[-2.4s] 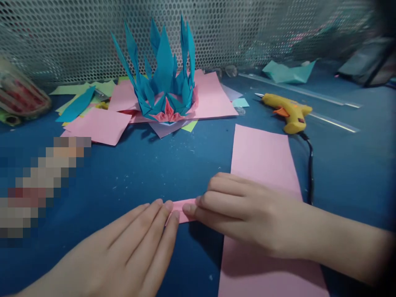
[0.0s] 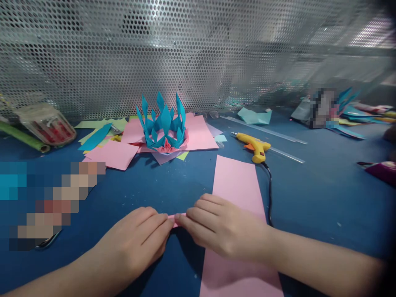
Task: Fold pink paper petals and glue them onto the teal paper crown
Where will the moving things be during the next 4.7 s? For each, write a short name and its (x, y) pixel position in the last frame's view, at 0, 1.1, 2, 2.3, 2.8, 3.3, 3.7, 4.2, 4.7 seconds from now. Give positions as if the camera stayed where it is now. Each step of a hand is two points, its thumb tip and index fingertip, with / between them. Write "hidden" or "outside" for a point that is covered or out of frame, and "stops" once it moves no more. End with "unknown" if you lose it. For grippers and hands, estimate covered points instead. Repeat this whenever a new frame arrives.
folded pink paper petal: (174, 220) (174, 177) (181, 187) (183, 191) (178, 181) (178, 180) (179, 179) (178, 177) (176, 179)
left hand: (190, 226)/(197, 227) (196, 167)/(195, 163) (195, 174)/(191, 174) (199, 184)/(198, 185) (191, 181)/(193, 187) (191, 179)/(197, 184) (191, 180)/(197, 183) (192, 180)/(194, 180) (198, 178)/(190, 162)
right hand: (208, 226)/(203, 222) (198, 185)/(189, 156) (198, 186)/(206, 177) (195, 192)/(203, 180) (195, 179)/(195, 171) (199, 174)/(190, 165) (204, 175)/(198, 162) (204, 179)/(199, 185) (206, 181)/(198, 184)

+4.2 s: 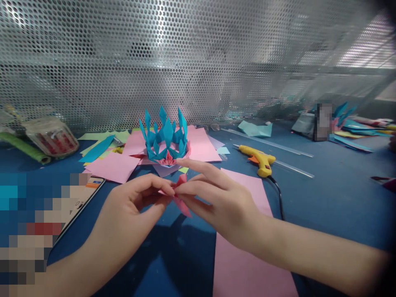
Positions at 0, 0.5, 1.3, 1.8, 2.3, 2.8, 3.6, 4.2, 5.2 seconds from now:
folded pink paper petal: (179, 193) (177, 195) (175, 205) (167, 203) (170, 200) (174, 202) (179, 201) (177, 192) (177, 207)
left hand: (194, 197)/(197, 197) (201, 194)/(192, 176) (200, 200)/(185, 184) (195, 197)/(187, 178) (196, 200)/(187, 177) (201, 198)/(194, 178) (205, 197)/(206, 198) (199, 193)/(202, 194) (199, 200)/(196, 192)
right hand: (207, 195)/(201, 202) (209, 197)/(200, 201) (203, 198)/(197, 202) (200, 198)/(195, 206) (203, 195)/(199, 202) unknown

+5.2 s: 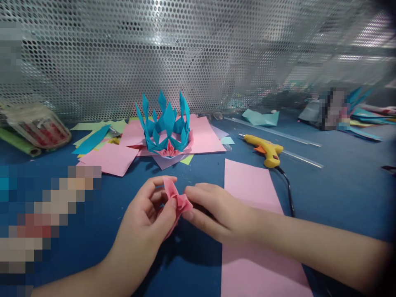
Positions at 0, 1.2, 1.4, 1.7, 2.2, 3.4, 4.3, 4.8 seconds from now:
folded pink paper petal: (178, 202) (179, 209) (181, 208) (183, 210) (189, 203) (192, 190) (196, 206) (195, 211)
left hand: (202, 195)/(199, 185) (211, 209)/(210, 194) (211, 208)/(210, 193) (207, 206)/(208, 193) (202, 200)/(197, 186) (197, 199)/(214, 197) (218, 211)/(211, 178) (219, 216)/(215, 189)
right hand: (201, 209)/(216, 218) (203, 224)/(213, 232) (207, 224)/(213, 234) (208, 225)/(220, 238) (213, 217)/(213, 229) (215, 199)/(216, 209) (219, 213)/(239, 232) (219, 215)/(246, 231)

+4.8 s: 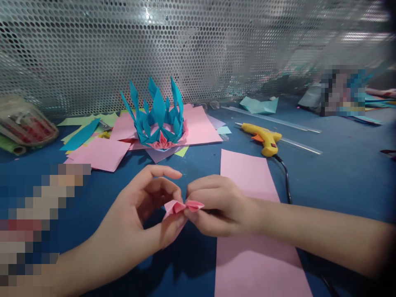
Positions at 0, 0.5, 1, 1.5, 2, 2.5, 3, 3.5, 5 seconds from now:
folded pink paper petal: (183, 207) (179, 207) (180, 190) (178, 192) (176, 194) (178, 193) (176, 195) (175, 196) (170, 189)
left hand: (209, 211)/(204, 183) (205, 189)/(203, 200) (200, 183)/(198, 190) (203, 186)/(196, 190) (199, 182)/(194, 189) (199, 181)/(197, 187) (198, 182)/(194, 190) (201, 188)/(194, 196) (199, 190)/(195, 196)
right hand: (210, 210)/(238, 226) (204, 201)/(225, 214) (198, 181)/(208, 177) (198, 185)/(196, 186) (199, 187)/(196, 186) (192, 189)/(199, 179) (193, 194)/(202, 189) (191, 199)/(206, 190) (191, 188)/(198, 188)

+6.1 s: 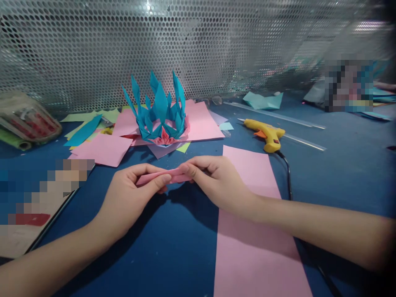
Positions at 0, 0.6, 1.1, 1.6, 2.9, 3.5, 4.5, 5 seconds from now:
folded pink paper petal: (170, 176) (174, 194) (172, 181) (174, 186) (174, 183) (174, 187) (175, 185) (175, 190)
left hand: (195, 175)/(191, 178) (206, 194)/(186, 184) (199, 185)/(190, 189) (197, 191)/(192, 198) (190, 198)/(184, 202) (197, 184)/(191, 169) (200, 185)/(193, 164) (197, 185)/(195, 166)
right hand: (199, 166)/(196, 180) (190, 183)/(209, 198) (196, 181)/(195, 171) (193, 185)/(191, 170) (202, 190)/(197, 193) (207, 183)/(201, 188) (204, 191)/(200, 197) (202, 190)/(201, 199)

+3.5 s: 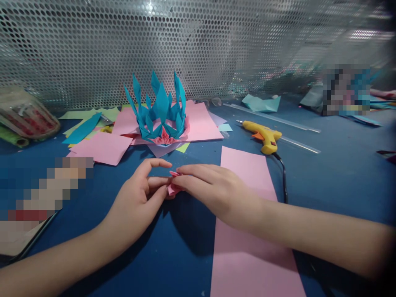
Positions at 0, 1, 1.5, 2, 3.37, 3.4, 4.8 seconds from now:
folded pink paper petal: (174, 186) (175, 184) (175, 189) (175, 190) (175, 196) (175, 197) (178, 233)
left hand: (197, 183)/(191, 169) (199, 184)/(193, 163) (197, 185)/(195, 165) (198, 180)/(193, 164) (205, 199)/(215, 189) (205, 199)/(215, 190) (191, 232)/(213, 250)
right hand: (206, 182)/(201, 187) (204, 190)/(199, 197) (202, 189)/(200, 198) (205, 189)/(201, 194) (205, 199)/(210, 200) (205, 200)/(211, 202) (221, 243)/(226, 254)

